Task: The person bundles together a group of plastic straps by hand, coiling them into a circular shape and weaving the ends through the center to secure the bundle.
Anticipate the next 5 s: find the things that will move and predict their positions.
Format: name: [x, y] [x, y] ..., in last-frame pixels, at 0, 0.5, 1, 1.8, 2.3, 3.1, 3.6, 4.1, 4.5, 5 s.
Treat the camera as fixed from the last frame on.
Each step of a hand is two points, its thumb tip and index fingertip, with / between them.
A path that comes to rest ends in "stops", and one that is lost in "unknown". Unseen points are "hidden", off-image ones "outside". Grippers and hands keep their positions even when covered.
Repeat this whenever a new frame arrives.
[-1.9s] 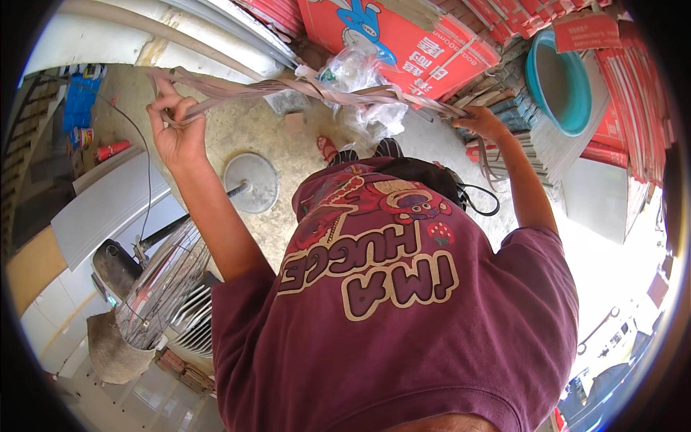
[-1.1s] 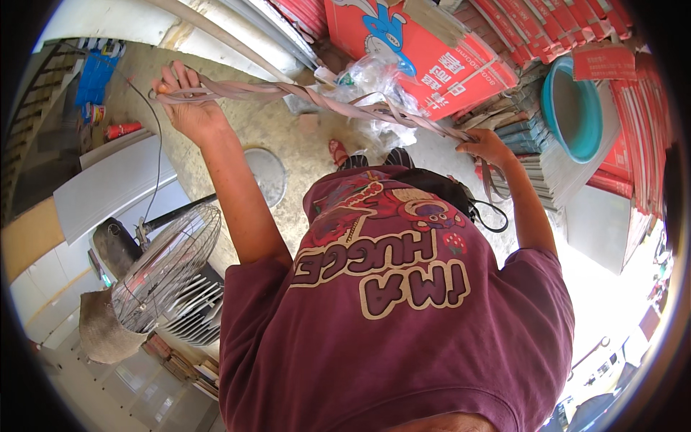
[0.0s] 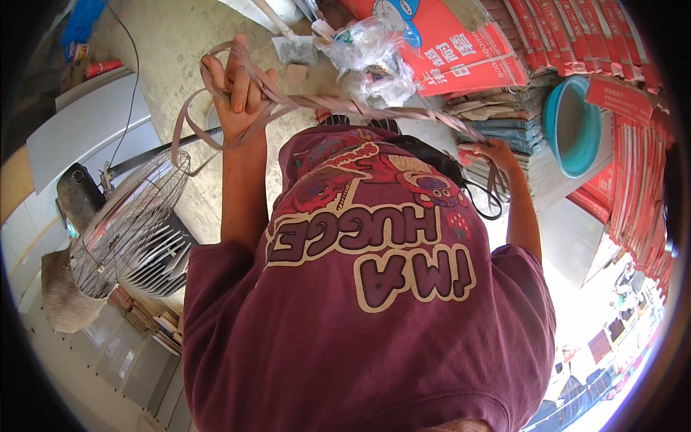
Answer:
bundle of brown plastic straps: [345, 108] [382, 42] [372, 51] [395, 75] [400, 40] [421, 46] [433, 36] [454, 44] [437, 73] [431, 81]
left hand: [202, 66]/[245, 36] [229, 28]/[257, 24] outside/[337, 2] [365, 3]/[389, 34] [150, 13]/outside [186, 21]/[182, 24] [204, 29]/[204, 45] [240, 36]/[233, 47] [273, 52]/[283, 85] [269, 97]/[275, 123]
right hand: [475, 146]/[476, 149] [458, 105]/[466, 74] [356, 78]/[360, 42] [399, 66]/[388, 52] [484, 85]/[470, 74] [525, 93]/[511, 80] [555, 107]/[538, 63] [581, 111]/[564, 63] [586, 99]/[573, 88] [553, 101]/[541, 96]

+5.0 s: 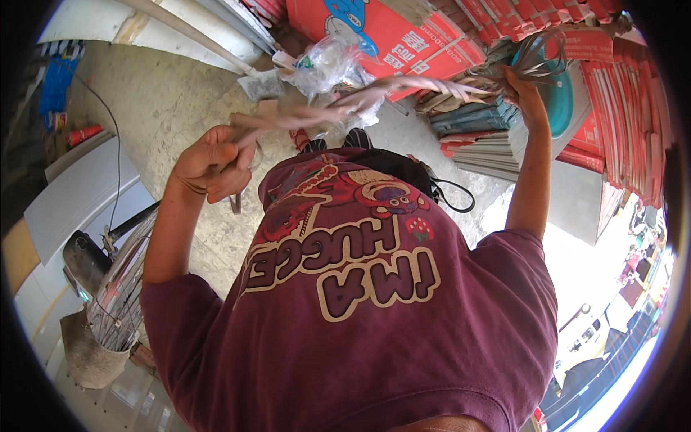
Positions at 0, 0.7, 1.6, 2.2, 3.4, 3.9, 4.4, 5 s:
bundle of brown plastic straps: [380, 87] [358, 108] [340, 101] [339, 108] [327, 98] [313, 80] [300, 64] [298, 66]
left hand: [230, 142]/[242, 163] [302, 87]/[332, 83] [334, 106]/[348, 86] [342, 113]/[346, 111] [344, 96]/[346, 114] [329, 67]/[331, 79] [311, 54]/[313, 53] [303, 59]/[304, 53]
right hand: [511, 71]/[499, 70] [419, 83]/[395, 70] [391, 102]/[387, 100] [373, 114]/[375, 111] [364, 99]/[365, 90] [354, 63]/[349, 42] [320, 89]/[327, 77] [326, 85]/[326, 72]

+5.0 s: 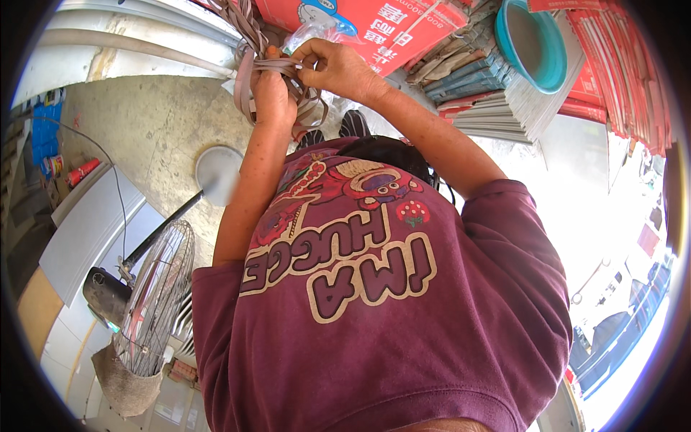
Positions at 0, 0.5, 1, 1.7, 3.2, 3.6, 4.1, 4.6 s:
bundle of brown plastic straps: [270, 64] [272, 61] [273, 52] [308, 40] [322, 42] [342, 57] [345, 54] [349, 50]
left hand: [274, 55]/[274, 49] [272, 51]/[268, 45] [278, 44]/[279, 50] [266, 99]/[280, 108] [300, 87]/[327, 78] [314, 84]/[327, 70] [338, 81]/[333, 55] [332, 75]/[332, 64]
right hand: [302, 77]/[299, 63] [309, 74]/[313, 59] [327, 54]/[328, 40] [370, 9]/[373, 1] [365, 56]/[355, 49] [355, 89]/[349, 76] [348, 76]/[341, 55] [358, 68]/[353, 53]

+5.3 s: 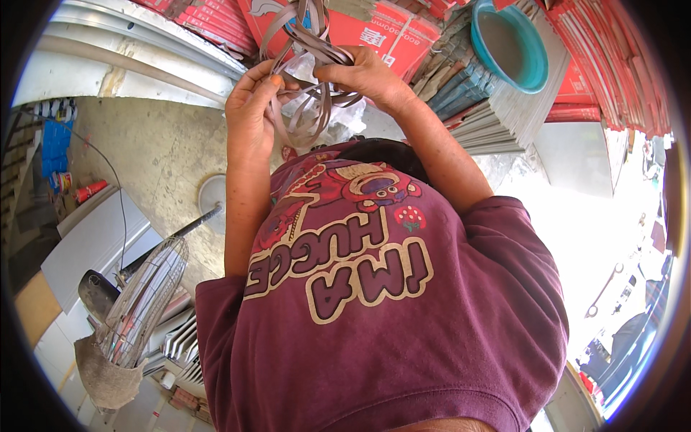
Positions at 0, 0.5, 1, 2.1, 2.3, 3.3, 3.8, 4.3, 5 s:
bundle of brown plastic straps: [309, 56] [322, 50] [312, 64] [290, 64] [282, 68] [269, 61] [284, 54] [284, 60] [286, 60]
left hand: [274, 78]/[273, 64] [292, 84]/[298, 73] [303, 101]/[312, 96] [307, 65]/[316, 66] [293, 63]/[297, 55] [294, 58]/[301, 52] [290, 69]/[304, 59] [276, 70]/[290, 67] [298, 75]/[298, 65]
right hand: [319, 72]/[318, 70] [324, 60]/[327, 67] [330, 81]/[319, 81] [316, 85]/[312, 55] [306, 99]/[299, 60] [308, 76]/[304, 59] [327, 60]/[310, 55] [311, 78]/[305, 63] [311, 80]/[309, 77]

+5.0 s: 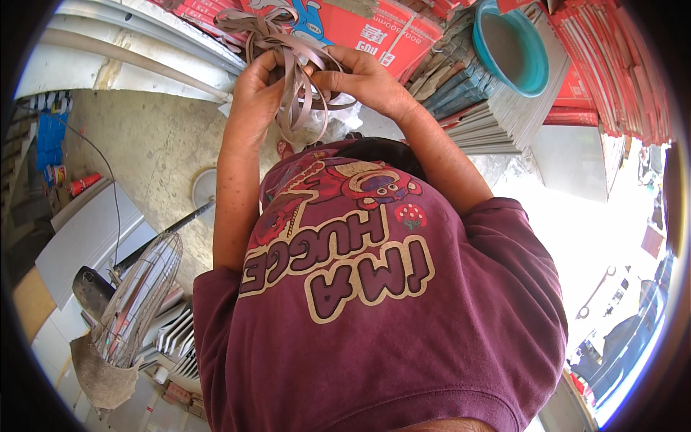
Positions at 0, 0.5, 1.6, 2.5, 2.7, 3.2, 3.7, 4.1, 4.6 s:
bundle of brown plastic straps: [288, 56] [283, 46] [305, 43] [308, 76] [291, 79] [289, 88] [296, 93] [311, 94] [311, 95]
left hand: [300, 72]/[300, 61] [299, 71]/[296, 60] [316, 91]/[301, 55] [248, 77]/[262, 79] [204, 87]/[225, 93] [264, 65]/[270, 41] [276, 66]/[296, 52] [301, 77]/[312, 60] [288, 67]/[314, 52]
right hand: [314, 78]/[311, 74] [313, 73]/[310, 68] [340, 56]/[334, 55] [339, 47]/[334, 60] [332, 54]/[331, 66] [318, 83]/[335, 75] [312, 97]/[317, 79] [316, 88]/[321, 73] [307, 109]/[312, 76]

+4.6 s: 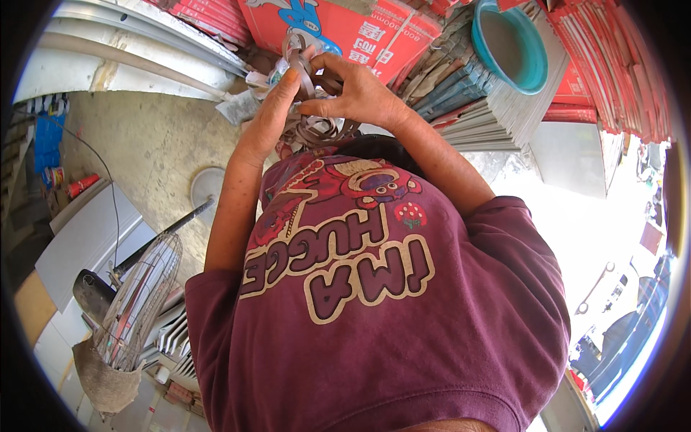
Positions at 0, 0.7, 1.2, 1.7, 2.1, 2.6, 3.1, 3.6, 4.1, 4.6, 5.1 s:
bundle of brown plastic straps: [310, 95] [314, 104] [314, 96] [312, 83] [291, 87] [298, 82] [316, 63] [303, 82] [291, 88] [296, 94] [287, 108]
left hand: [286, 67]/[312, 51] [315, 88]/[323, 78] [304, 85]/[306, 73] [290, 76]/[286, 67] [230, 87]/[222, 74] [206, 100]/[230, 115] [244, 83]/[260, 93] [250, 70]/[247, 58] [234, 59]/[245, 45] [235, 82]/[249, 76] [247, 85]/[257, 83]
right hand: [306, 109]/[311, 75] [327, 76]/[319, 80] [317, 81]/[310, 78] [329, 63]/[319, 55] [333, 59]/[324, 56] [331, 64]/[331, 56] [352, 56]/[337, 36] [331, 84]/[318, 77] [328, 90]/[310, 81] [333, 91]/[319, 77] [297, 140]/[311, 59]

